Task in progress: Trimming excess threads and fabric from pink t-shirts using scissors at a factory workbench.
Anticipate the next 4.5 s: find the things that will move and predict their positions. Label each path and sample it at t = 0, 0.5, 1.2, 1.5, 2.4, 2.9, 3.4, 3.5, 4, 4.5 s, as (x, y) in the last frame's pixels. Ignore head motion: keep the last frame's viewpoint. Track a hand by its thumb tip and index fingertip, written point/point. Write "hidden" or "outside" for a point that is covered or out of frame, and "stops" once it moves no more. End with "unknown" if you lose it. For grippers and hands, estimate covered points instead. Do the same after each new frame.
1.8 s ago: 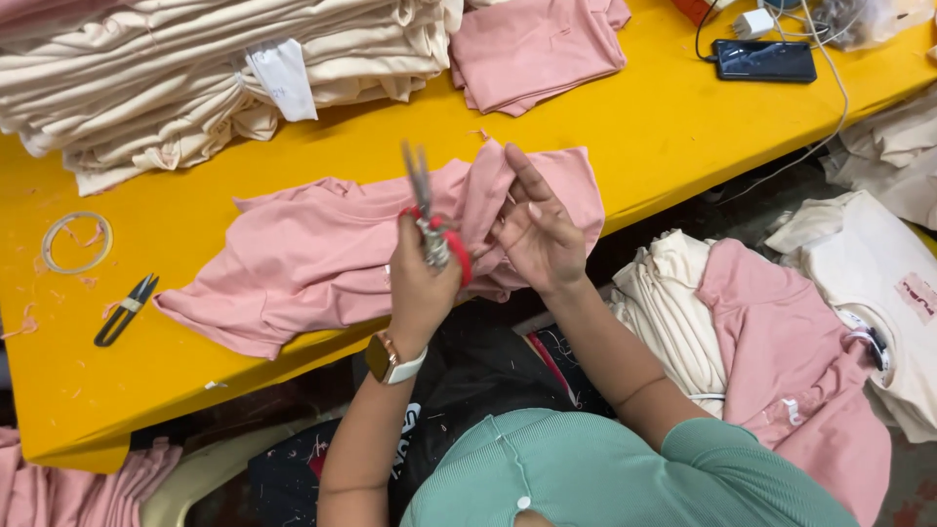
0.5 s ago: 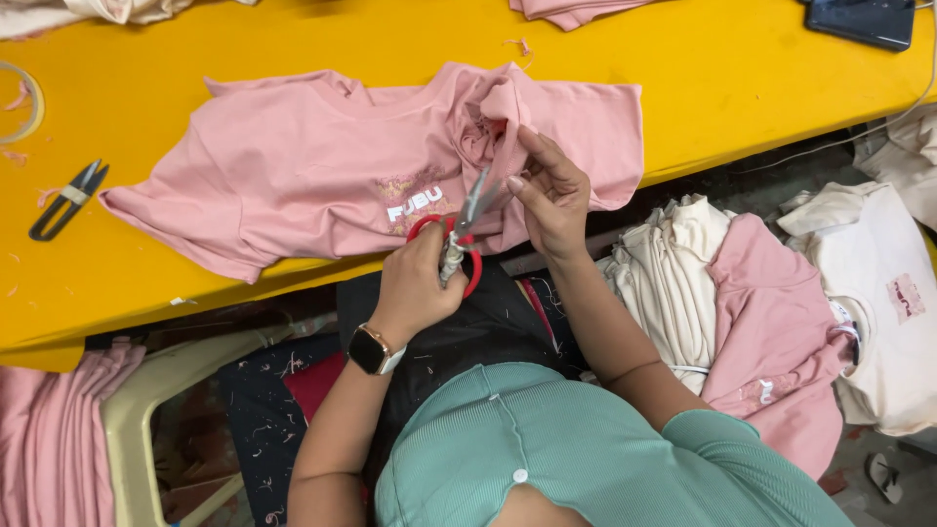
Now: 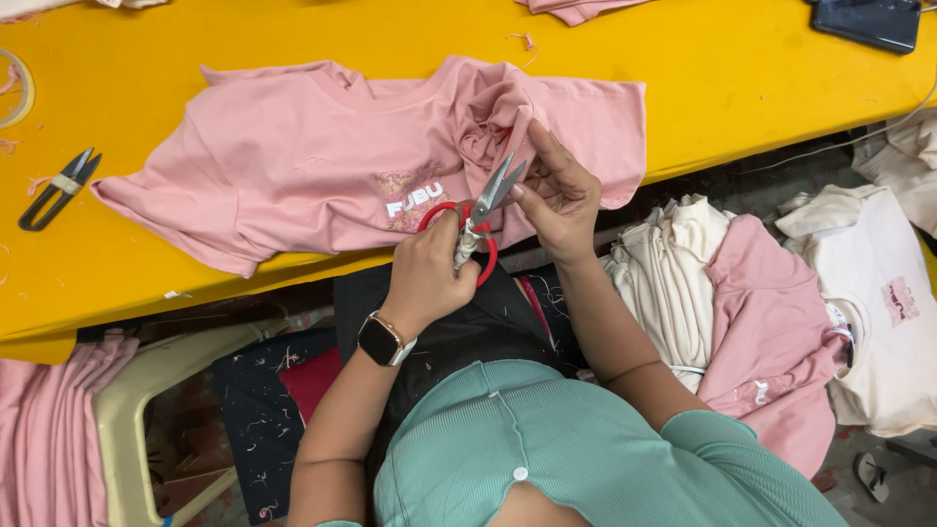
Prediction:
red-handled scissors: (474, 222) (480, 224) (483, 223) (480, 220) (477, 219) (478, 222) (486, 216) (485, 216) (487, 212) (439, 196)
left hand: (466, 262)/(462, 231) (471, 266)/(470, 236) (474, 265)/(475, 234) (470, 263)/(470, 231) (468, 265)/(465, 235) (471, 265)/(473, 241) (478, 262)/(474, 230) (478, 262)/(477, 232) (484, 261)/(479, 233) (454, 237)/(442, 202)
right hand: (508, 187)/(538, 123) (519, 182)/(541, 133) (512, 179)/(527, 139) (506, 181)/(533, 122) (507, 176)/(530, 123) (517, 173)/(529, 135) (509, 181)/(532, 124) (510, 180)/(533, 123) (501, 188)/(528, 126) (516, 174)/(541, 106)

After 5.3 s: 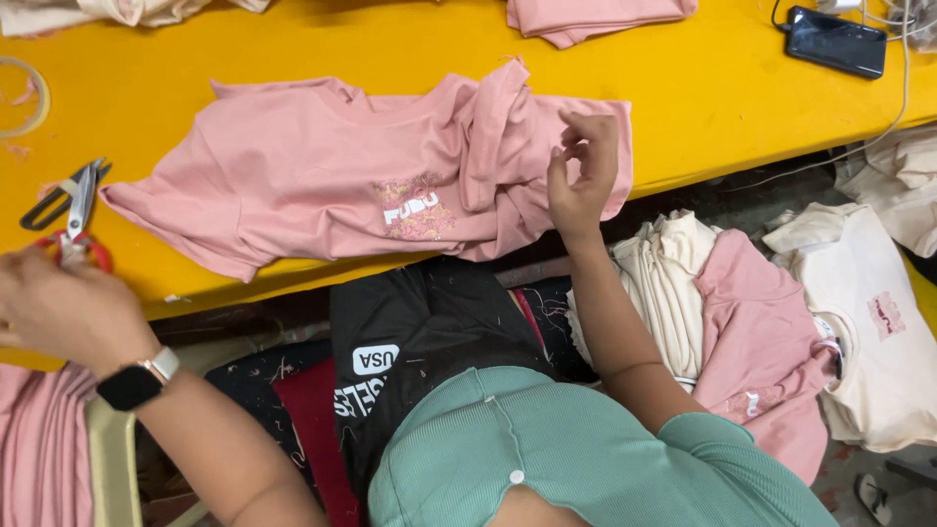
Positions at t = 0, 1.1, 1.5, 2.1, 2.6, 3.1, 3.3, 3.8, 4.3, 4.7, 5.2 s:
red-handled scissors: (72, 237) (60, 233) stops
pink FUBU t-shirt: (378, 173) (393, 228) (389, 278) (438, 95) (446, 114) (435, 140) (417, 125) (420, 107) (426, 105) (432, 96) (448, 117)
left hand: (74, 267)/(51, 251) outside outside (284, 263)/(252, 227) (248, 282)/(252, 282) (179, 234)/(167, 211) (94, 219)/(80, 190) (62, 233)/(73, 198) (108, 249)/(110, 209) (193, 257)/(176, 206) (214, 289)/(266, 229)
right hand: (559, 147)/(559, 114) (923, 159)/(867, 115) (827, 86)/(853, 79) (678, 126)/(679, 88) (720, 124)/(723, 116) (677, 154)/(652, 136) (663, 145)/(647, 147) (679, 146)/(653, 126) (741, 133)/(694, 86) (773, 102)/(729, 70) (755, 93)/(734, 74)

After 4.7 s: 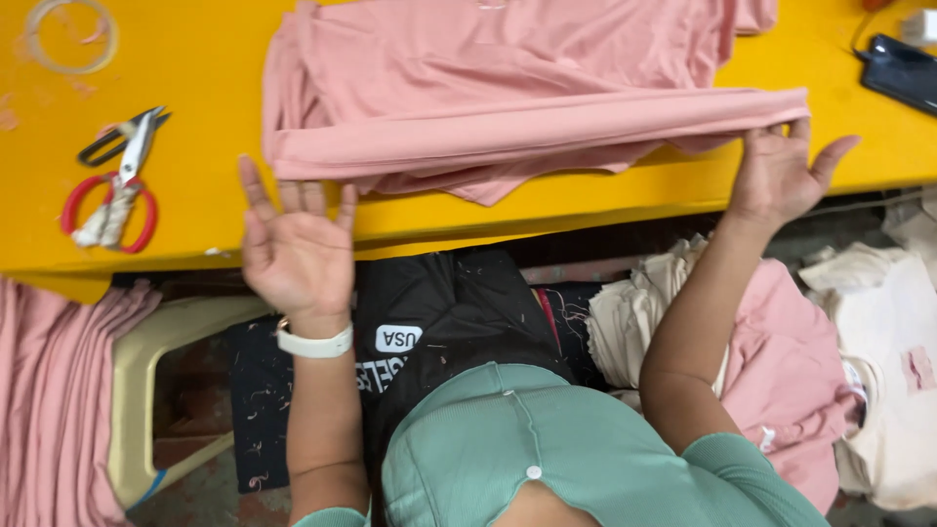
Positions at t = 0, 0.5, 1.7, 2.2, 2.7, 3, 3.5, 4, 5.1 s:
red-handled scissors: (123, 184) (123, 184) (123, 184) (123, 184) (122, 186) (240, 194) (478, 245) (491, 240) (447, 206)
pink FUBU t-shirt: (505, 88) (516, 111) (485, 113) (522, 86) (495, 90) (494, 92) (496, 109) (496, 113) (485, 120)
left hand: (250, 217)/(240, 164) (278, 253)/(329, 200) (210, 182)/(171, 158) (171, 69)/(131, 39) (135, 188)/(95, 203) (252, 222)/(223, 198) (466, 280)/(462, 234) (478, 278)/(478, 229) (486, 226)/(471, 201)
right hand: (852, 140)/(809, 100) (830, 127)/(810, 105) (786, 169)/(752, 200) (670, 163)/(745, 84) (528, 167)/(551, 147) (530, 180)/(538, 160) (535, 203)/(554, 160) (533, 208)/(554, 165) (521, 202)/(540, 161)

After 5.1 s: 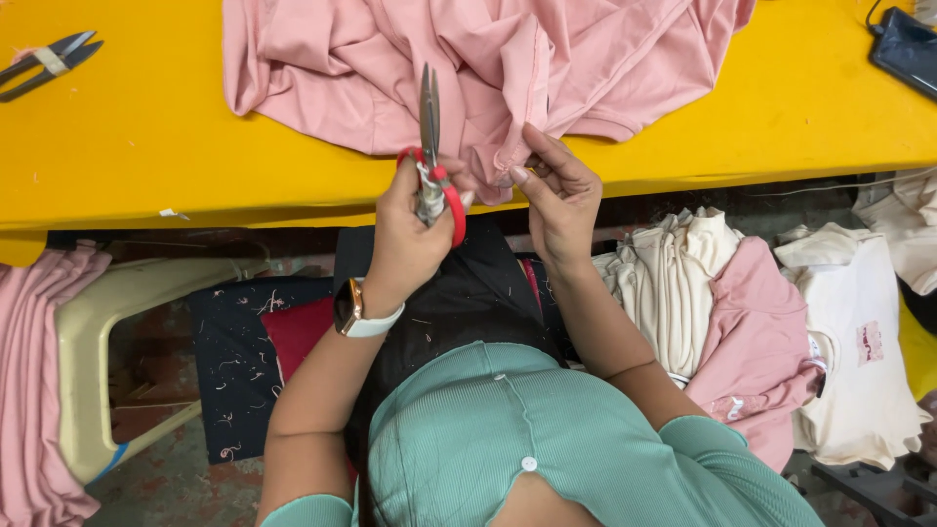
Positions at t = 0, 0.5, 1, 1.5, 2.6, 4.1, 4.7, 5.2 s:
red-handled scissors: (432, 173) (413, 141) (411, 139) (429, 180) (437, 238) (453, 218) stops
left hand: (474, 196)/(458, 168) (480, 149)/(454, 139) (413, 171)/(405, 147) (383, 213)/(402, 176) (439, 257)/(433, 251) (445, 259)/(442, 221) (448, 262)/(447, 225) (446, 263)/(447, 228)
right hand: (512, 170)/(534, 125) (509, 170)/(532, 124) (511, 173)/(532, 125) (504, 177)/(531, 126) (483, 158)/(492, 103) (489, 183)/(521, 120) (494, 181)/(522, 130) (496, 182)/(520, 135)

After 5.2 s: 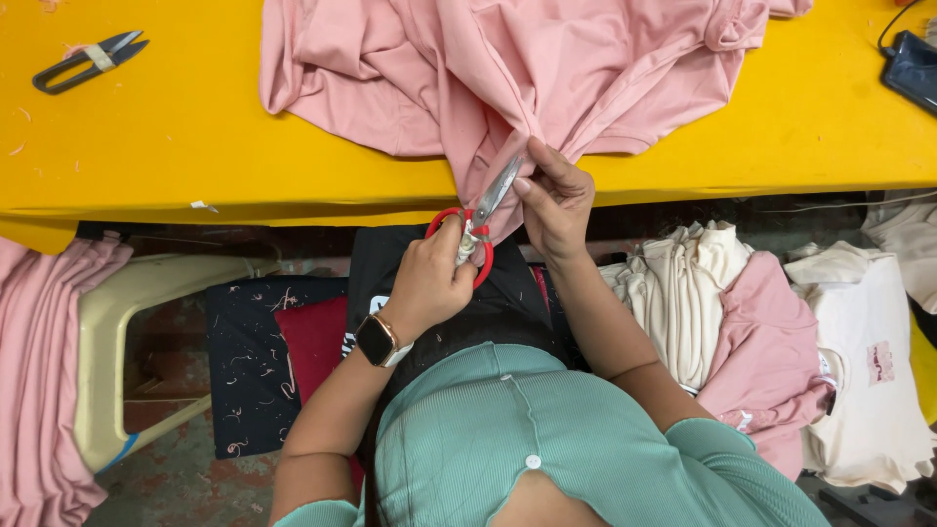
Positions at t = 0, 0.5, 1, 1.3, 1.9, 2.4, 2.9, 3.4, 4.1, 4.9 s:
right hand: (515, 187)/(540, 141) (511, 194)/(540, 142) (513, 189)/(542, 135) (511, 187)/(540, 133) (504, 190)/(530, 134) (500, 196)/(527, 135) (499, 198)/(526, 141) (505, 192)/(530, 138) (506, 184)/(523, 140) (501, 184)/(522, 121)

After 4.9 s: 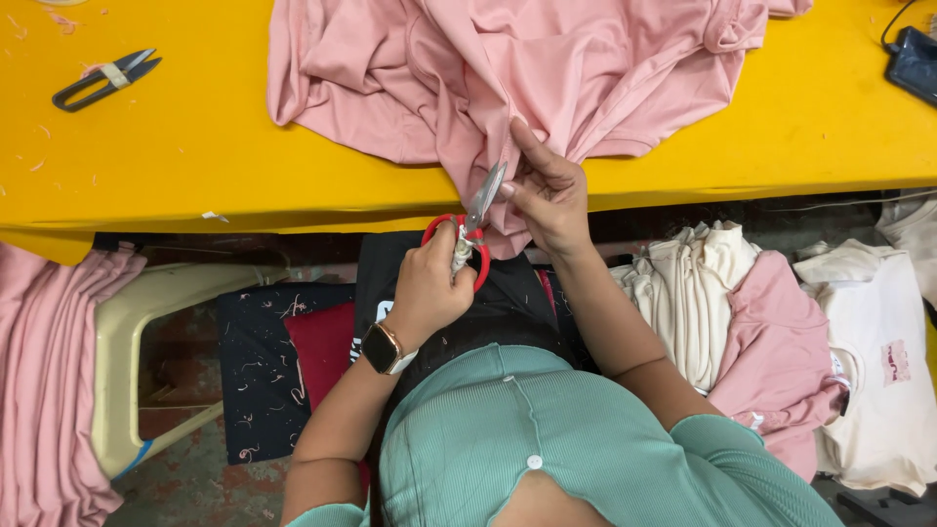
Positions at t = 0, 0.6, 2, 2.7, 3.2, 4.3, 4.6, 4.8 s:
red-handled scissors: (470, 228) (473, 221) (473, 206) (473, 204) (472, 203) (465, 208) (462, 216) (465, 209)
left hand: (461, 268)/(461, 234) (462, 264)/(465, 240) (468, 247)/(464, 210) (472, 245)/(468, 207) (469, 244)/(472, 208) (462, 247)/(466, 213) (455, 256)/(456, 224) (460, 252)/(457, 217)
right hand: (501, 188)/(520, 126) (506, 184)/(521, 136) (499, 177)/(521, 125) (492, 180)/(520, 119) (503, 176)/(515, 128) (502, 166)/(509, 129) (485, 169)/(504, 103) (485, 175)/(506, 106)

